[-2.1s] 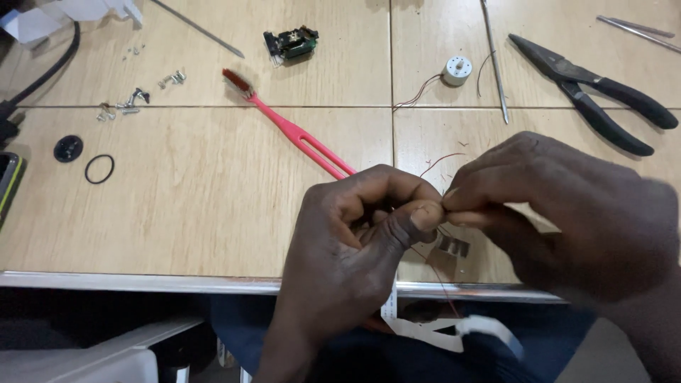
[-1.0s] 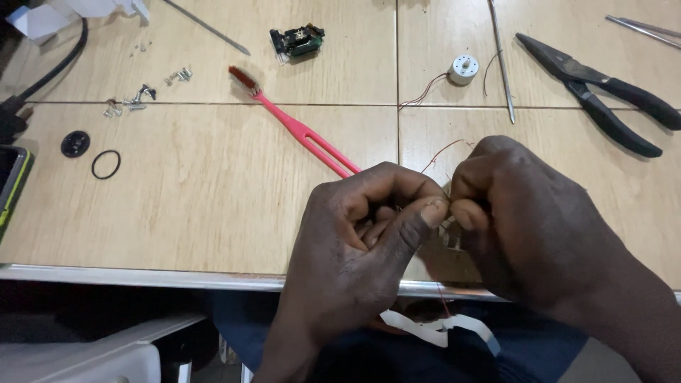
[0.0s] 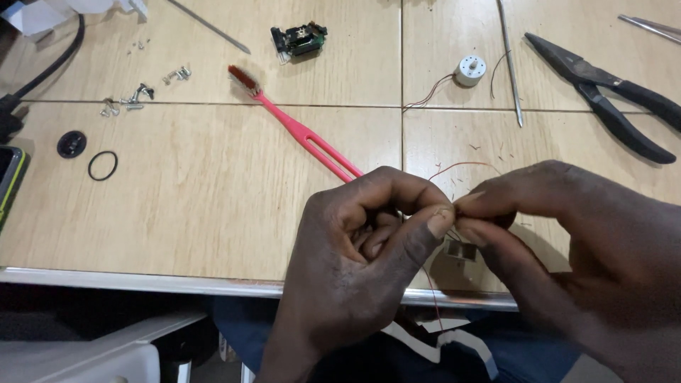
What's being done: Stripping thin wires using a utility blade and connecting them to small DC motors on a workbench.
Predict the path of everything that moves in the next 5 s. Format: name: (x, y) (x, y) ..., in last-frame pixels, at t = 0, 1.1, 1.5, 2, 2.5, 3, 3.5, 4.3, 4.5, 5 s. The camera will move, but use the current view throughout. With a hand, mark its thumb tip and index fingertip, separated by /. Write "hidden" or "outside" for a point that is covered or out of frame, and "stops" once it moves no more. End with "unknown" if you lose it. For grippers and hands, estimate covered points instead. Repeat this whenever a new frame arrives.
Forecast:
small silver DC motor with wires: (460, 249) (455, 250) (453, 248) (449, 248) (563, 223) (583, 221) (575, 224) (570, 228) stops
small green circuit board with ribbon cable and motor: (392, 328) (395, 322) (416, 328) (407, 310) (446, 320) (454, 310) (436, 239) stops
left hand: (450, 214)/(448, 218) (450, 213)/(449, 211) (446, 209)/(450, 212) (440, 206)/(448, 184) (471, 209)/(482, 209) (468, 218)/(488, 212) (449, 223)/(467, 218) (480, 218)/(484, 224) (481, 215)/(484, 215) (478, 218)/(477, 218)
right hand: (470, 229)/(461, 203) (470, 202)/(475, 201) (469, 203)/(474, 206) (434, 276)/(461, 200) (558, 232)/(546, 195) (568, 226)/(564, 199) (565, 230)/(561, 199) (523, 221)/(526, 215) (532, 216)/(536, 210) (542, 212)/(540, 216)

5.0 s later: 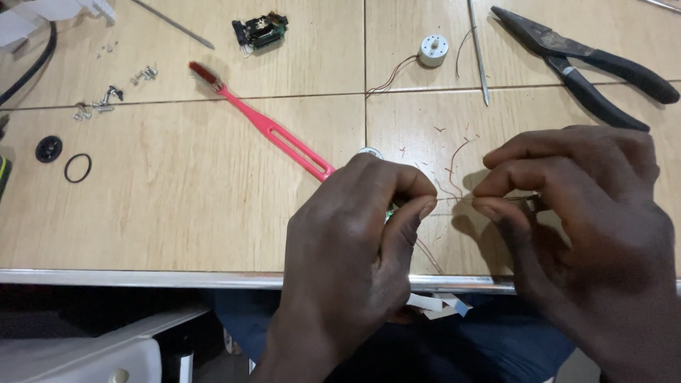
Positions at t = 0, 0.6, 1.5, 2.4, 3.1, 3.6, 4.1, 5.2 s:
left hand: (422, 198)/(422, 198) (380, 229)/(404, 215) (415, 287)/(427, 266) (368, 236)/(364, 209) (381, 219)/(380, 189) (382, 222)/(379, 187) (365, 217)/(364, 193) (332, 23)/(342, 19)
right hand: (490, 189)/(490, 193) (472, 203)/(480, 180) (572, 200)/(577, 182) (597, 192)/(591, 177) (590, 192)/(585, 178) (597, 188)/(583, 177) (592, 189)/(578, 177) (598, 181)/(592, 173)

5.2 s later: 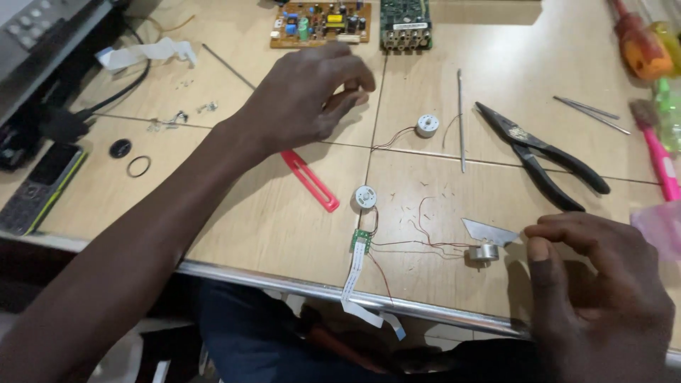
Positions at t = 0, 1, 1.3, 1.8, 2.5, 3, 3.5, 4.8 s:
small silver DC motor with wires: (427, 126) (427, 126) (427, 126) (427, 126) (427, 126) (427, 126) (427, 126) (460, 108)
left hand: (359, 93)/(366, 92) (349, 109)/(350, 109) (357, 118)/(355, 118) (332, 86)/(335, 85) (325, 89)/(327, 88) outside outside/(198, 2) (368, 99)/(363, 96)
right hand: (540, 238)/(537, 232) (462, 68)/(459, 66) (435, 120)/(426, 88) (544, 24)/outside (544, 57)/(522, 4) (500, 66)/(491, 31) (474, 84)/(459, 64) (464, 123)/(448, 101)

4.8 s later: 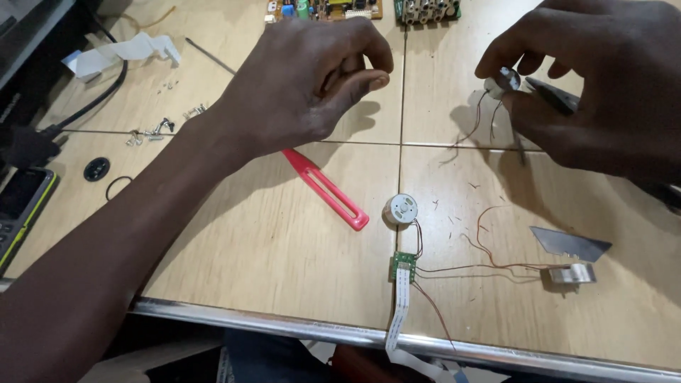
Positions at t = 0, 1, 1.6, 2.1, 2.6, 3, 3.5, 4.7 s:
small silver DC motor with wires: (502, 83) hidden hidden (491, 67) (465, 117) (455, 134) (453, 127) (443, 119)
left hand: (385, 79)/(378, 76) (392, 82)/(388, 80) (414, 122)/(466, 112) (427, 110)/(429, 87) (439, 94)/(436, 79) (450, 92)/(443, 97) (433, 77)/(432, 76) (431, 98)/(432, 77)

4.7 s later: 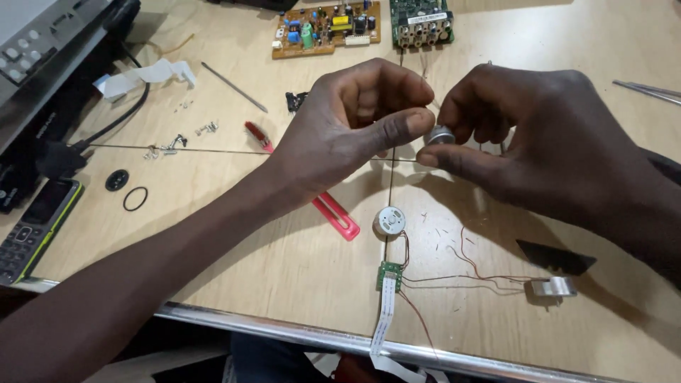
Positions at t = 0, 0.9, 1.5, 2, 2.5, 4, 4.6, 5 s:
small green circuit board with ribbon cable and motor: (389, 277) (389, 277) (389, 277) (389, 277) (389, 277) (391, 266) (394, 239) (390, 238)
small silver DC motor with wires: (441, 137) (420, 136) (396, 147) (384, 149) (384, 150) (365, 141) stops
left hand: (426, 120)/(429, 100) (408, 85)/(408, 88) (407, 88)/(413, 94) (407, 90)/(415, 93) (408, 92)/(416, 95) (390, 80)/(394, 89) (391, 85)/(396, 95) (393, 84)/(397, 95)
right hand: (425, 163)/(452, 133) (466, 79)/(491, 92) (513, 40)/(532, 64) (482, 80)/(499, 99) (477, 83)/(495, 100) (428, 226)/(409, 204) (424, 237)/(410, 242) (423, 234)/(405, 236)

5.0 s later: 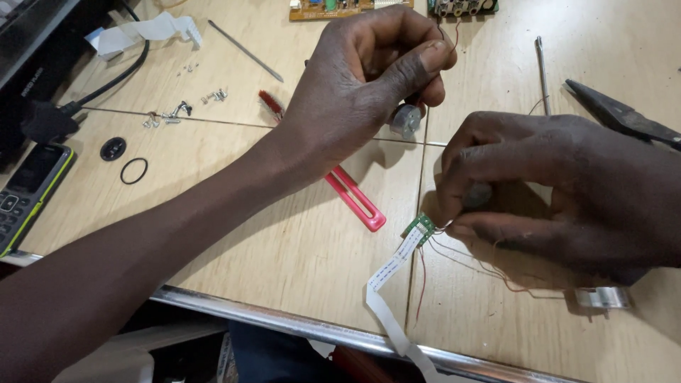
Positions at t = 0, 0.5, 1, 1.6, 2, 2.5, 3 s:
small silver DC motor with wires: (405, 119) (406, 119) (406, 121) (410, 123) (416, 146) (431, 162) (427, 157)
left hand: (446, 48)/(445, 63) (447, 48)/(447, 63) (448, 53)/(447, 67) (449, 55)/(450, 68) (464, 85)/(463, 95) (482, 108)/(479, 120) (479, 105)/(473, 115)
right hand: (457, 228)/(435, 229) (474, 203)/(434, 183) (473, 177)/(448, 191) (463, 157)/(455, 170) (510, 83)/(515, 80) (485, 107)/(483, 101) (488, 103)/(499, 101)

